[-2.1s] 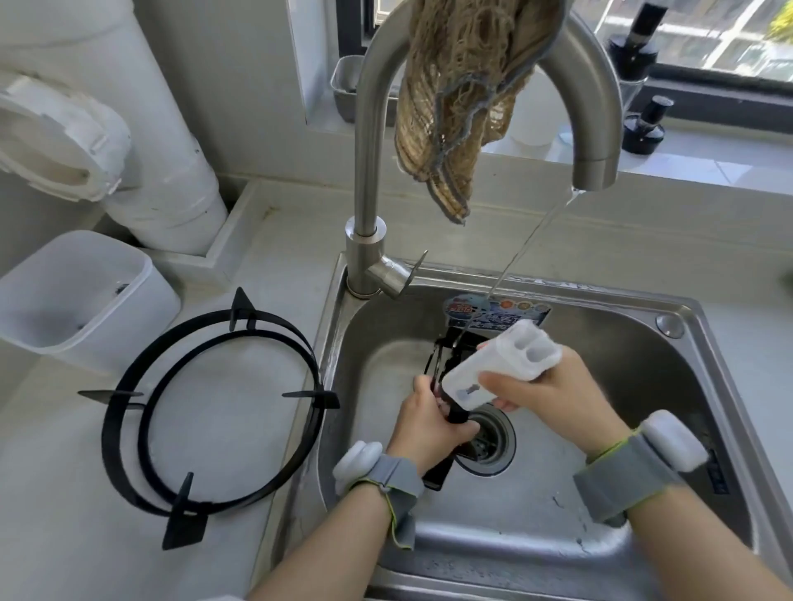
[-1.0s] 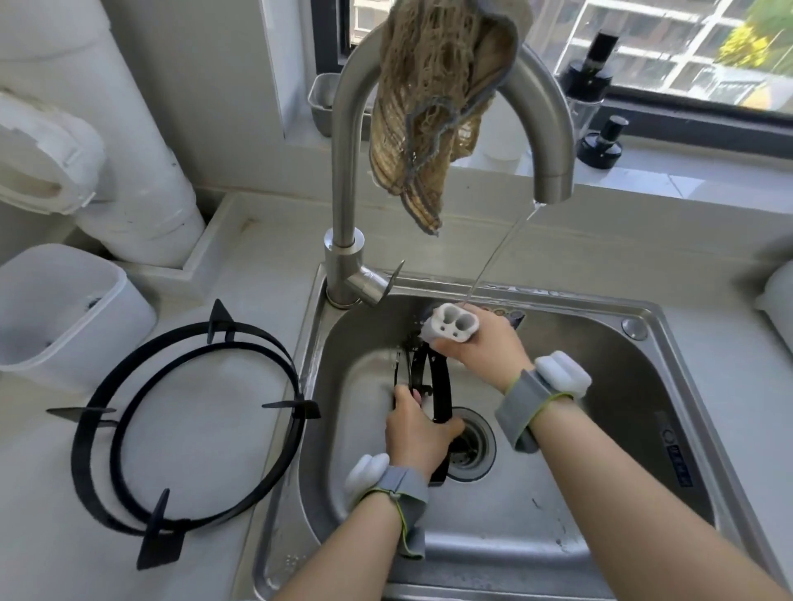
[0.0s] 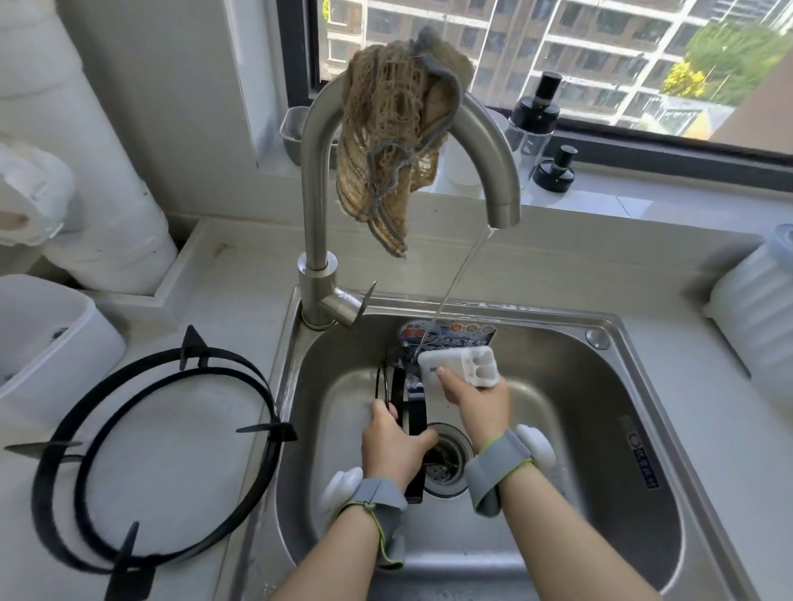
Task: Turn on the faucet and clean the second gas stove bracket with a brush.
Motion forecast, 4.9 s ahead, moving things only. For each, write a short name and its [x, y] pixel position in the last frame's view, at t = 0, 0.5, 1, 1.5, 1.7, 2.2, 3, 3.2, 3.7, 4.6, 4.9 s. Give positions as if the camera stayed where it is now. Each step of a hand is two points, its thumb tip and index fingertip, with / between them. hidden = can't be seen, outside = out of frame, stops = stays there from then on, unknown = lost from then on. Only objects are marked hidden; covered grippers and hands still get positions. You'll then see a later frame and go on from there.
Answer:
white cleaning brush: [456, 366] [461, 355] [461, 366] [402, 332] [444, 346] [492, 382] [459, 375] [493, 380] [528, 379] [448, 332] [439, 334]
black gas stove bracket: [406, 419] [409, 418] [405, 412] [406, 410] [406, 410] [405, 427] [398, 430] [424, 422] [387, 378] [424, 420] [422, 422]
left hand: [431, 425]/[397, 415] [433, 425]/[399, 413] [436, 424]/[400, 414] [433, 424]/[397, 410] [435, 424]/[398, 414] [435, 457]/[398, 446] [395, 338]/[406, 391] [447, 361]/[416, 404] [457, 423]/[449, 408] [428, 391]/[434, 439] [421, 386]/[424, 434]
right hand: [437, 372]/[446, 370] [446, 358]/[451, 366] [444, 368]/[451, 368] [404, 351]/[400, 349] [428, 361]/[433, 357] [497, 369]/[484, 377] [477, 356]/[453, 367] [497, 359]/[486, 368] [537, 361]/[529, 370] [437, 337]/[447, 334] [429, 350]/[440, 342]

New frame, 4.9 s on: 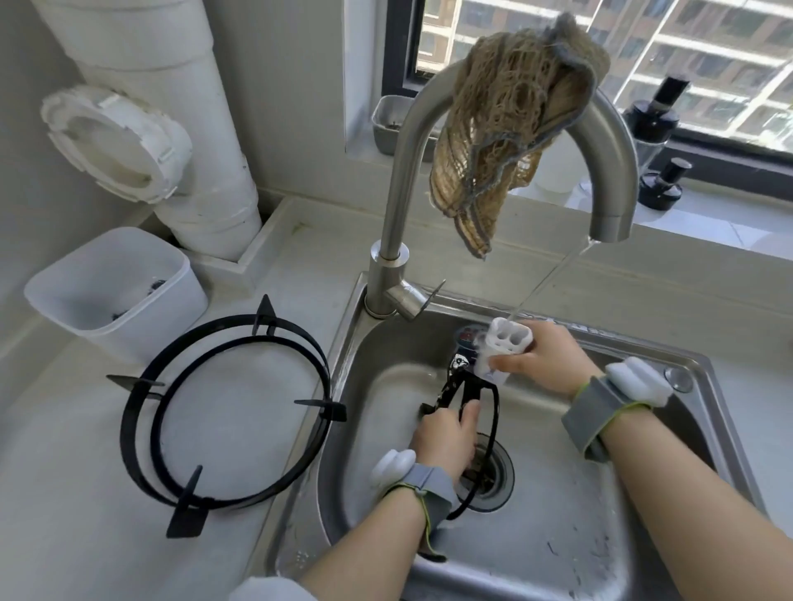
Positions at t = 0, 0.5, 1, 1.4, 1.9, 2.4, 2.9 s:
white cleaning brush: [502, 346] [410, 390] [512, 353] [521, 347] [523, 369] [562, 371] [531, 389]
black gas stove bracket: [468, 431] [479, 451] [470, 427] [470, 427] [462, 445] [464, 435] [458, 450]
left hand: [473, 395]/[469, 444] [464, 425]/[462, 448] [484, 404]/[471, 445] [482, 409]/[473, 448] [454, 347]/[472, 377] [484, 408]/[475, 417] [472, 409]/[471, 414]
right hand: [488, 360]/[503, 355] [433, 389]/[424, 390] [501, 351]/[511, 355] [511, 337]/[523, 344] [543, 353]/[529, 364] [584, 364]/[573, 366] [534, 384]/[539, 379]

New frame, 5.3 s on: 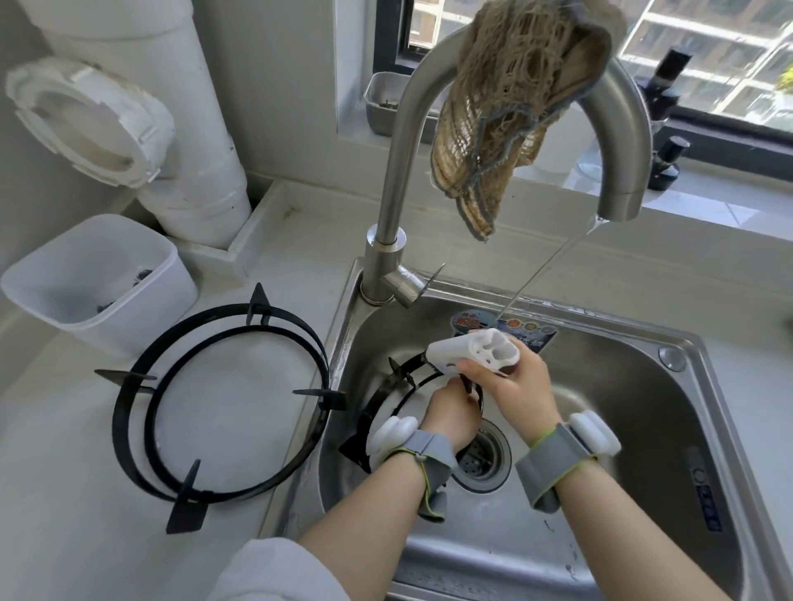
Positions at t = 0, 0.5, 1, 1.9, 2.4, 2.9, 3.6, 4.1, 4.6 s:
white cleaning brush: [471, 352] [520, 379] [515, 359] [530, 357] [519, 354] [469, 329] [402, 353] [400, 377] [452, 328]
black gas stove bracket: [399, 403] [426, 390] [452, 412] [460, 429] [462, 416] [461, 423] [464, 425] stops
left hand: [463, 391]/[470, 404] [453, 368]/[449, 381] [445, 383]/[447, 436] [468, 393]/[479, 384] [459, 378]/[459, 395] [475, 383]/[467, 395] [465, 396]/[463, 402] unknown
right hand: [459, 363]/[471, 335] [518, 378]/[524, 369] [546, 341]/[509, 349] [526, 350]/[544, 347] [512, 346]/[518, 351] [454, 342]/[453, 325] [414, 368]/[400, 350] [404, 396]/[408, 381] [431, 342]/[441, 318]

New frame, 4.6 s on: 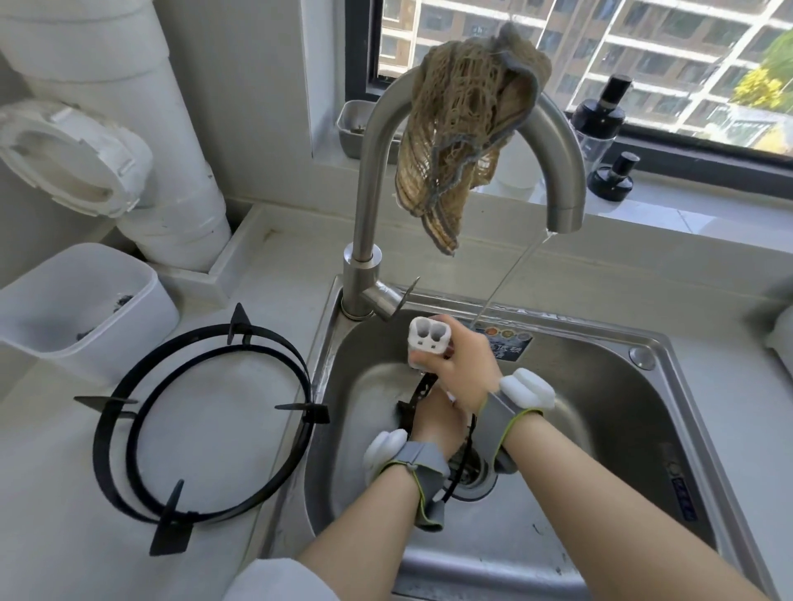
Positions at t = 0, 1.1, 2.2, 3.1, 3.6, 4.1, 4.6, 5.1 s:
white cleaning brush: [429, 340] [484, 376] [523, 368] [479, 337] [449, 331] [397, 362] [489, 337] [521, 345]
black gas stove bracket: [451, 436] [421, 428] [435, 422] [449, 419] [451, 420] [454, 438] [455, 422] [432, 414]
left hand: [452, 399]/[448, 394] [411, 358]/[435, 389] [446, 370]/[440, 394] [447, 384]/[452, 387] [454, 387]/[454, 391] [450, 402]/[445, 394] [455, 390]/[451, 394] [436, 395]/[435, 408]
right hand: [409, 355]/[417, 331] [513, 360]/[478, 364] [540, 351]/[540, 350] [466, 348]/[473, 342] [436, 344]/[436, 321] [409, 365]/[405, 363] [479, 348]/[487, 336] [522, 338]/[521, 344]

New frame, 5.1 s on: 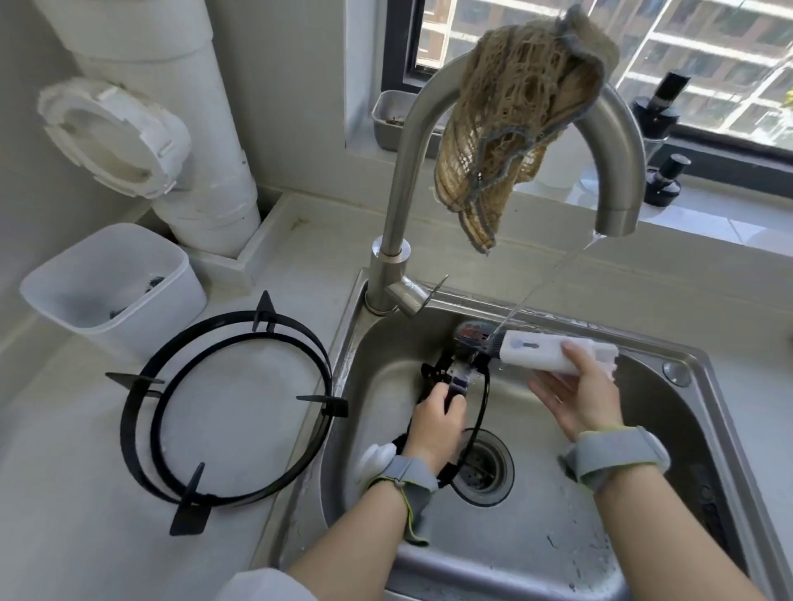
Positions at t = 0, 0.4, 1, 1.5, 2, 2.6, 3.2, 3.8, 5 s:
white cleaning brush: [550, 352] [483, 357] [541, 364] [504, 360] [485, 352] [457, 344] [504, 352] [551, 390] [519, 383]
black gas stove bracket: [452, 415] [439, 448] [458, 397] [462, 422] [463, 424] [465, 432] [468, 427] [447, 418] [445, 415]
left hand: [457, 396]/[456, 410] [419, 387]/[444, 447] [464, 348]/[478, 379] [466, 394]/[463, 395] [470, 396]/[472, 407] [467, 395]/[476, 407] [471, 392]/[479, 404] [441, 375]/[452, 391] [448, 363]/[447, 385]
right hand: [551, 345]/[550, 350] [503, 347]/[479, 366] [577, 347]/[553, 356] [495, 368]/[499, 339] [483, 365]/[472, 338] [464, 347]/[447, 333] [511, 368]/[492, 341] [559, 387]/[564, 388] [532, 375]/[538, 372]

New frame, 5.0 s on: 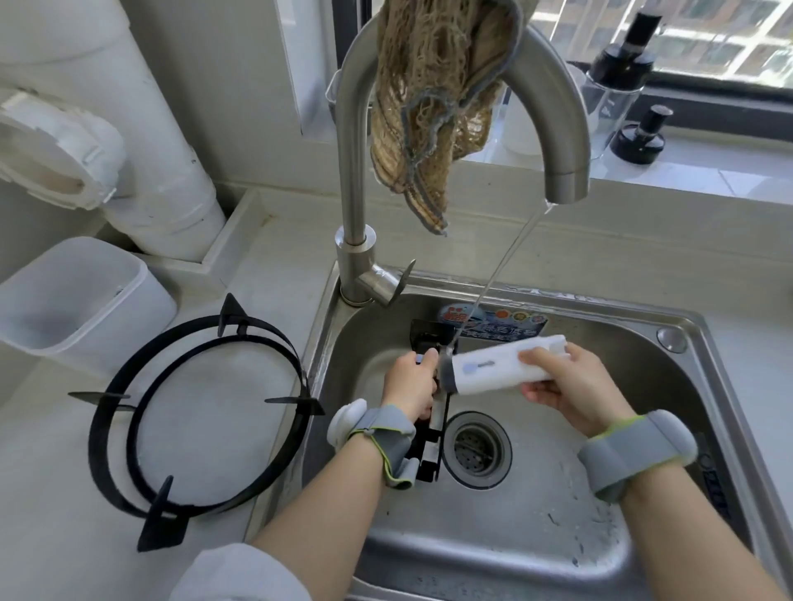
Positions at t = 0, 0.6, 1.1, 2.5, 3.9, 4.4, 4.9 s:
white cleaning brush: [502, 364] [521, 396] [486, 353] [520, 390] [508, 349] [525, 373] [477, 337]
black gas stove bracket: [430, 403] [434, 412] [432, 424] [425, 388] [435, 393] [442, 392] [448, 426]
black gas stove bracket: [200, 416] [200, 416] [166, 456] [153, 464] stops
left hand: [431, 349]/[429, 373] [439, 344]/[444, 363] [441, 391]/[419, 386] [417, 335]/[438, 364] [416, 344]/[429, 377] [432, 350]/[448, 382] [402, 334]/[435, 372]
right hand: [514, 355]/[522, 351] [536, 394]/[544, 384] [492, 352]/[509, 347] [534, 389]/[535, 384] [513, 349]/[518, 350] [532, 374]/[535, 374] [493, 336]/[468, 345]

